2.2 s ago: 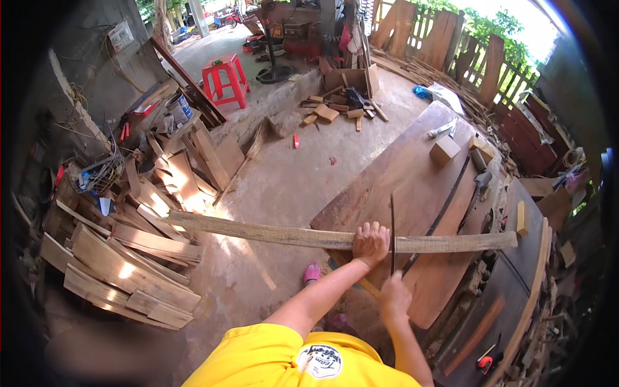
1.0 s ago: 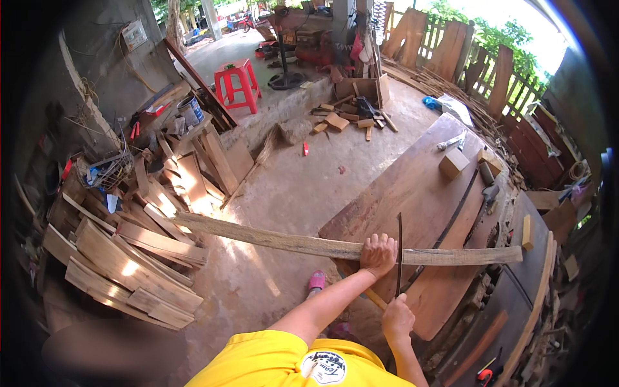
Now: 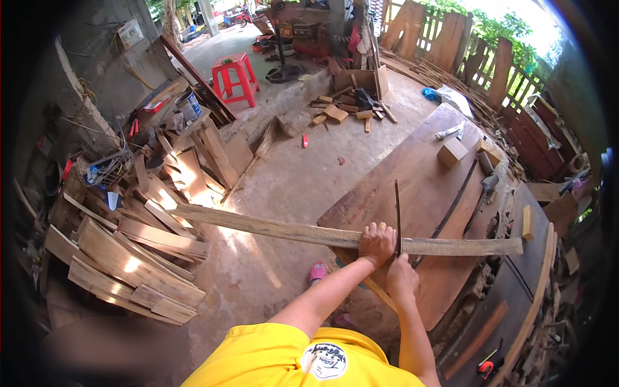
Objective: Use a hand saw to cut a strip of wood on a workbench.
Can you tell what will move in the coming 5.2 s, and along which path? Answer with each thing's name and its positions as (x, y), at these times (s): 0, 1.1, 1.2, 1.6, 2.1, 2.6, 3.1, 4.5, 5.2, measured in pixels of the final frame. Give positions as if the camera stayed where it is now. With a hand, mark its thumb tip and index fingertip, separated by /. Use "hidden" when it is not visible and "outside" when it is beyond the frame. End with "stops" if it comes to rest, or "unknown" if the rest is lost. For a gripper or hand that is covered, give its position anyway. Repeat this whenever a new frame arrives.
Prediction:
thin dark hand saw blade: (399, 221) (399, 217) (396, 233) (395, 242) (400, 268) (427, 271) (418, 263) (390, 250) (391, 238)
long pale wood strip: (354, 240) (355, 239) (353, 237) (355, 241) (358, 240) (359, 241) (354, 237) (366, 240) (369, 240)
left hand: (395, 232)/(387, 235) (392, 231)/(386, 233) (391, 227)/(384, 231) (391, 231)/(383, 234) (393, 231)/(385, 233) (403, 246)/(396, 240) (388, 232)/(383, 231) (388, 235)/(382, 234) (388, 237)/(381, 237)
right hand: (396, 267)/(401, 268) (396, 261)/(400, 263) (394, 274)/(398, 276) (392, 282)/(395, 283) (396, 313)/(401, 315) (415, 317)/(416, 321) (414, 305)/(414, 310) (384, 291)/(386, 290) (384, 285)/(386, 285)

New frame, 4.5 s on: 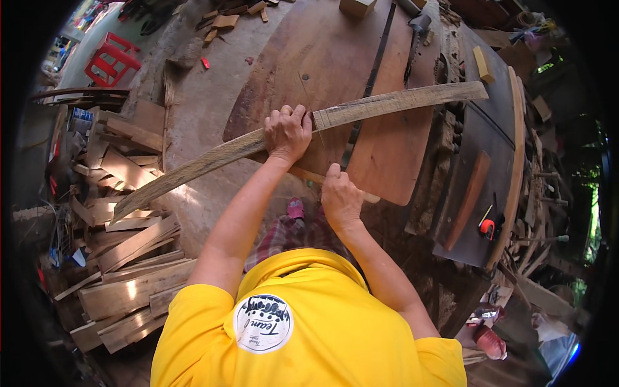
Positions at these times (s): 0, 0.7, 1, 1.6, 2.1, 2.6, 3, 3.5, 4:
thin dark hand saw blade: (317, 129) (313, 115) (313, 120) (308, 103) (315, 125) (307, 98) (307, 91) (308, 110) (319, 127)
right hand: (333, 178)/(334, 175) (329, 171)/(332, 170) (330, 169)/(333, 171) (329, 162)/(330, 161) (332, 177)/(333, 175) (330, 161)/(331, 158) (326, 152)/(330, 153) (328, 163)/(330, 160) (334, 178)/(336, 176)

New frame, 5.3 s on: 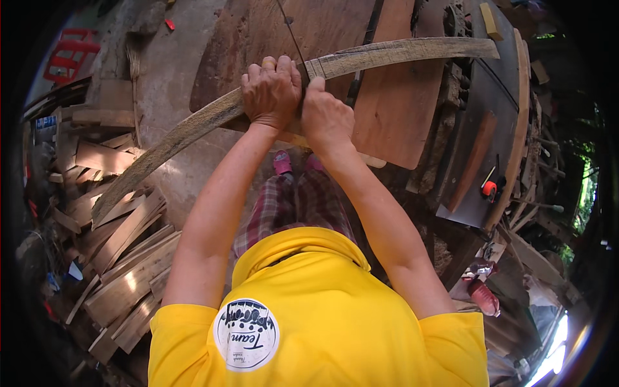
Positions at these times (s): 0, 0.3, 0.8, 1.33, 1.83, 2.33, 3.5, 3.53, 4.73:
thin dark hand saw blade: (295, 41) (295, 44) (289, 51) (300, 62) (294, 34) (302, 70) (299, 70) (303, 76) (299, 49)
right hand: (317, 105)/(320, 103) (319, 109)/(321, 108) (318, 114)/(323, 114) (327, 129)/(330, 129) (319, 103)/(324, 104) (323, 130)/(332, 133) (320, 119)/(328, 122) (323, 129)/(331, 132) (320, 118)/(326, 118)

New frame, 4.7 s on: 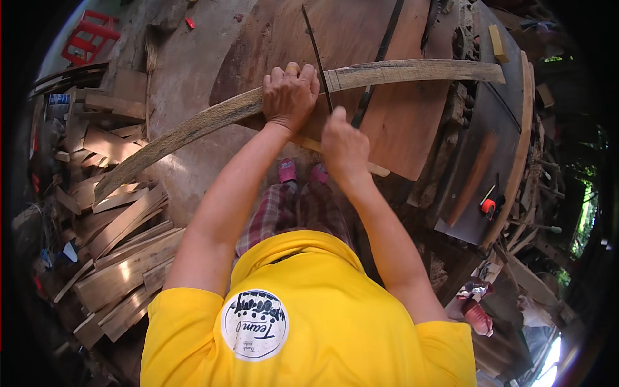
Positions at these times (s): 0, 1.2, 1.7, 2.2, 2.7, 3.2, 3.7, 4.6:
thin dark hand saw blade: (318, 61) (313, 49) (317, 82) (320, 64) (319, 56) (324, 90) (321, 69) (315, 56)
right hand: (332, 126)/(337, 127) (328, 116)/(337, 118) (334, 140)/(337, 137) (335, 124)/(342, 125) (330, 111)/(338, 112) (337, 142)/(344, 143) (333, 125)/(341, 127) (328, 121)/(337, 121)

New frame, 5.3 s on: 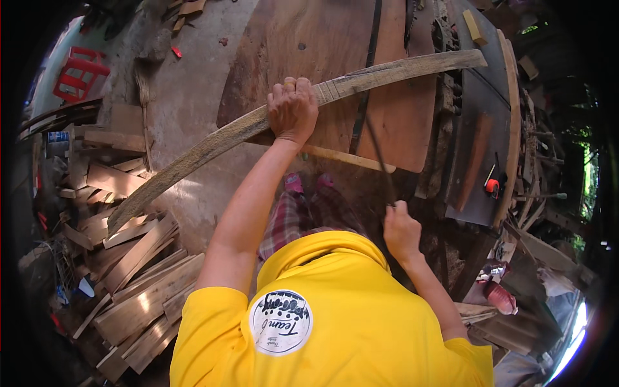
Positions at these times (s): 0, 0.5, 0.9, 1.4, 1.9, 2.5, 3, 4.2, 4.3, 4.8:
thin dark hand saw blade: (379, 155) (380, 116) (350, 103) (316, 97) (313, 100) (308, 90) (312, 95) (305, 68) (299, 63) (316, 107)
long pale wood strip: (288, 106) (286, 106) (282, 107) (281, 108) (283, 108) (282, 110) (283, 110) (283, 109) (283, 108) (279, 115)
left hand: (310, 86)/(304, 87) (322, 100)/(309, 81) (312, 87)/(302, 85) (306, 94)/(295, 88) (304, 94)/(293, 94) (304, 95)/(293, 96) (302, 94)/(293, 96) (308, 92)/(298, 94) (306, 93)/(297, 95) (303, 94)/(293, 97)
right hand: (388, 205)/(394, 205) (384, 179)/(390, 179) (364, 162)/(369, 164) (340, 155)/(345, 159) (339, 160)/(342, 161) (335, 150)/(337, 149) (333, 152)/(338, 151) (331, 135)/(335, 134) (328, 127)/(332, 126) (338, 157)/(342, 156)

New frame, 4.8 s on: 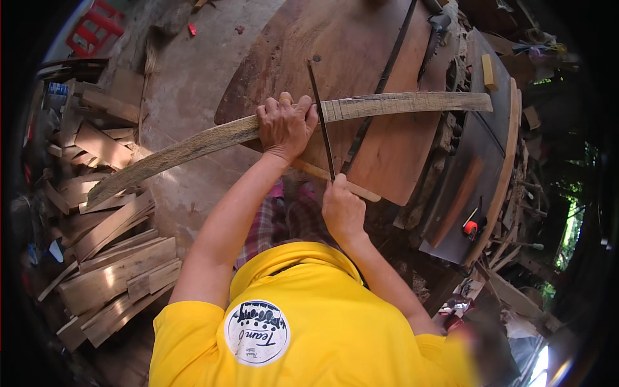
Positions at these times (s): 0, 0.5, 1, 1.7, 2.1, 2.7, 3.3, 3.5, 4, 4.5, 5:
thin dark hand saw blade: (322, 120) (331, 127) (314, 94) (300, 131) (319, 132) (317, 140) (330, 134) (346, 121) (333, 108) (323, 105) (321, 82)
long pale wood strip: (283, 120) (282, 114) (261, 127) (261, 127) (261, 127) (261, 127) (261, 127) (261, 127) (261, 127) (280, 118) (285, 116)
left hand: (313, 105)/(302, 105) (314, 101)/(304, 100) (334, 200)/(349, 217) (308, 211)/(327, 223) (316, 207)/(318, 203) (260, 265)/(260, 260) (246, 244)/(246, 237) (232, 238)/(231, 230) (270, 161)/(266, 151) (317, 111)/(306, 103) (319, 111)/(308, 101)
right hand: (332, 175)/(336, 175) (339, 190)/(346, 192) (336, 190)/(319, 185) (322, 210)/(320, 208) (323, 211)/(324, 211) (334, 208)/(335, 210) (338, 201)/(336, 204) (351, 190)/(345, 193) (343, 171)/(347, 172) (332, 164)/(338, 168) (329, 150)/(335, 155)

